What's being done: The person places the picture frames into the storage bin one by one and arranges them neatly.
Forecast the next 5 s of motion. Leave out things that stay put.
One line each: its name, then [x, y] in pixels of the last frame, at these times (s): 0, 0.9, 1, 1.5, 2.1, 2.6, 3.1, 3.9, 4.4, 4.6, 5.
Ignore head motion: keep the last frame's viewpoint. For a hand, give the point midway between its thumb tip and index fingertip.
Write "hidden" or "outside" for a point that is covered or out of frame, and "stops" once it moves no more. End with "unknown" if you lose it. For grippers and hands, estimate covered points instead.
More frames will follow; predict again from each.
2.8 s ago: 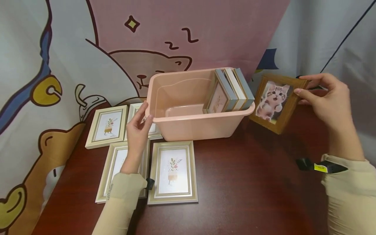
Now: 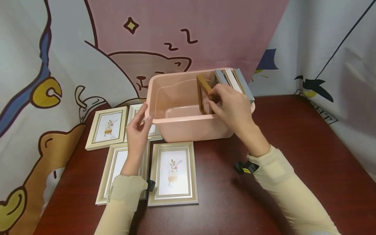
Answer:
brown wooden frame with kitten photo: [204, 95] [203, 101] [204, 100] [208, 100] [212, 103] stops
cream frame with plant print: [173, 173] [173, 173] [173, 173] [173, 173] [173, 173] [173, 173] [173, 173] [185, 181] [186, 181] [187, 179] [192, 171]
right hand: [214, 97] [214, 103] [214, 104] [214, 110] [209, 126] [201, 143] [195, 150] [201, 154] [203, 150] [204, 148] [215, 142]

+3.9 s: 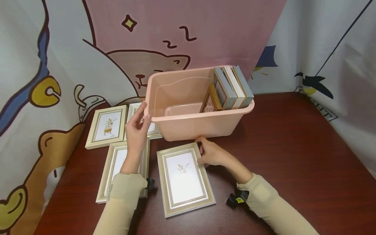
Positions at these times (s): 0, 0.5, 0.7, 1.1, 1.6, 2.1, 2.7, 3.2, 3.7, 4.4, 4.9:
cream frame with plant print: [185, 179] [186, 179] [187, 177] [191, 169] [201, 154] [213, 118] [217, 60] [204, 77] [202, 92] [207, 94] [209, 95]
right hand: [201, 152] [203, 149] [204, 146] [214, 140] [233, 126] [262, 96] [271, 61] [233, 77] [216, 99] [221, 101] [228, 102]

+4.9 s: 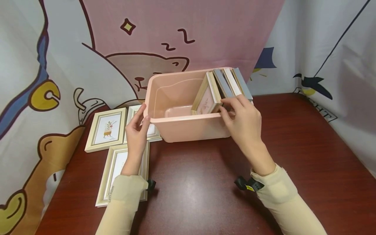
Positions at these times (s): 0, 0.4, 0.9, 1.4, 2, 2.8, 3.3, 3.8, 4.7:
cream frame with plant print: [120, 172] [120, 172] [120, 172] [120, 172] [120, 172] [120, 172] [120, 172] [120, 172] [131, 176]
left hand: [150, 110] [150, 110] [150, 110] [150, 110] [150, 110] [134, 114] [118, 127] [115, 139] [116, 157]
right hand: [226, 104] [245, 100] [254, 102] [252, 106] stops

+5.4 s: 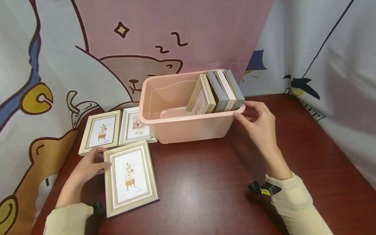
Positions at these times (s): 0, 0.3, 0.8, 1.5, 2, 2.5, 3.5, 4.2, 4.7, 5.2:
cream frame with plant print: [130, 178] [131, 173] [135, 165] [136, 148] [132, 112] [152, 85] [189, 91] [199, 94] stops
left hand: [112, 157] [111, 149] [110, 142] [96, 127] [78, 87] [113, 56] [183, 78] [205, 101] [206, 101] [187, 92]

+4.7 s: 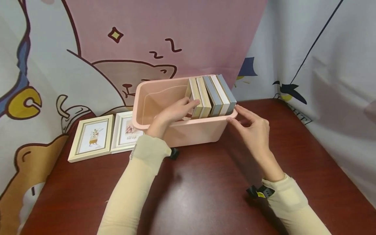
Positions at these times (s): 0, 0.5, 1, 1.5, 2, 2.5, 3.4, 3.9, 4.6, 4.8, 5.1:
white frame with pink flower photo: [130, 131] [130, 131] [130, 131] [130, 131] [130, 131] [134, 128] [134, 135] [125, 134] [105, 112] [99, 96] [104, 78]
left hand: [200, 105] [181, 97] [129, 85] [112, 104] [116, 115] [118, 123] [117, 132] [107, 129] [72, 107] [60, 96] [57, 74]

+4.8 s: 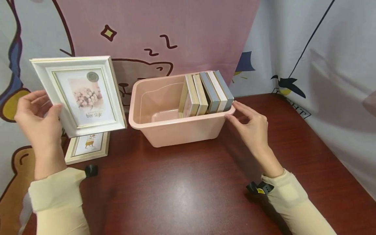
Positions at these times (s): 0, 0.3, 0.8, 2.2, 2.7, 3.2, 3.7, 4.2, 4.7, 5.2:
white frame with pink flower photo: [85, 97] [84, 78] [138, 69] [186, 96] [186, 94] [181, 97] [165, 101] [170, 100] [175, 99] [186, 96]
left hand: [53, 97] [49, 74] [111, 65] [189, 96] [191, 90] [185, 103] [172, 101] unknown

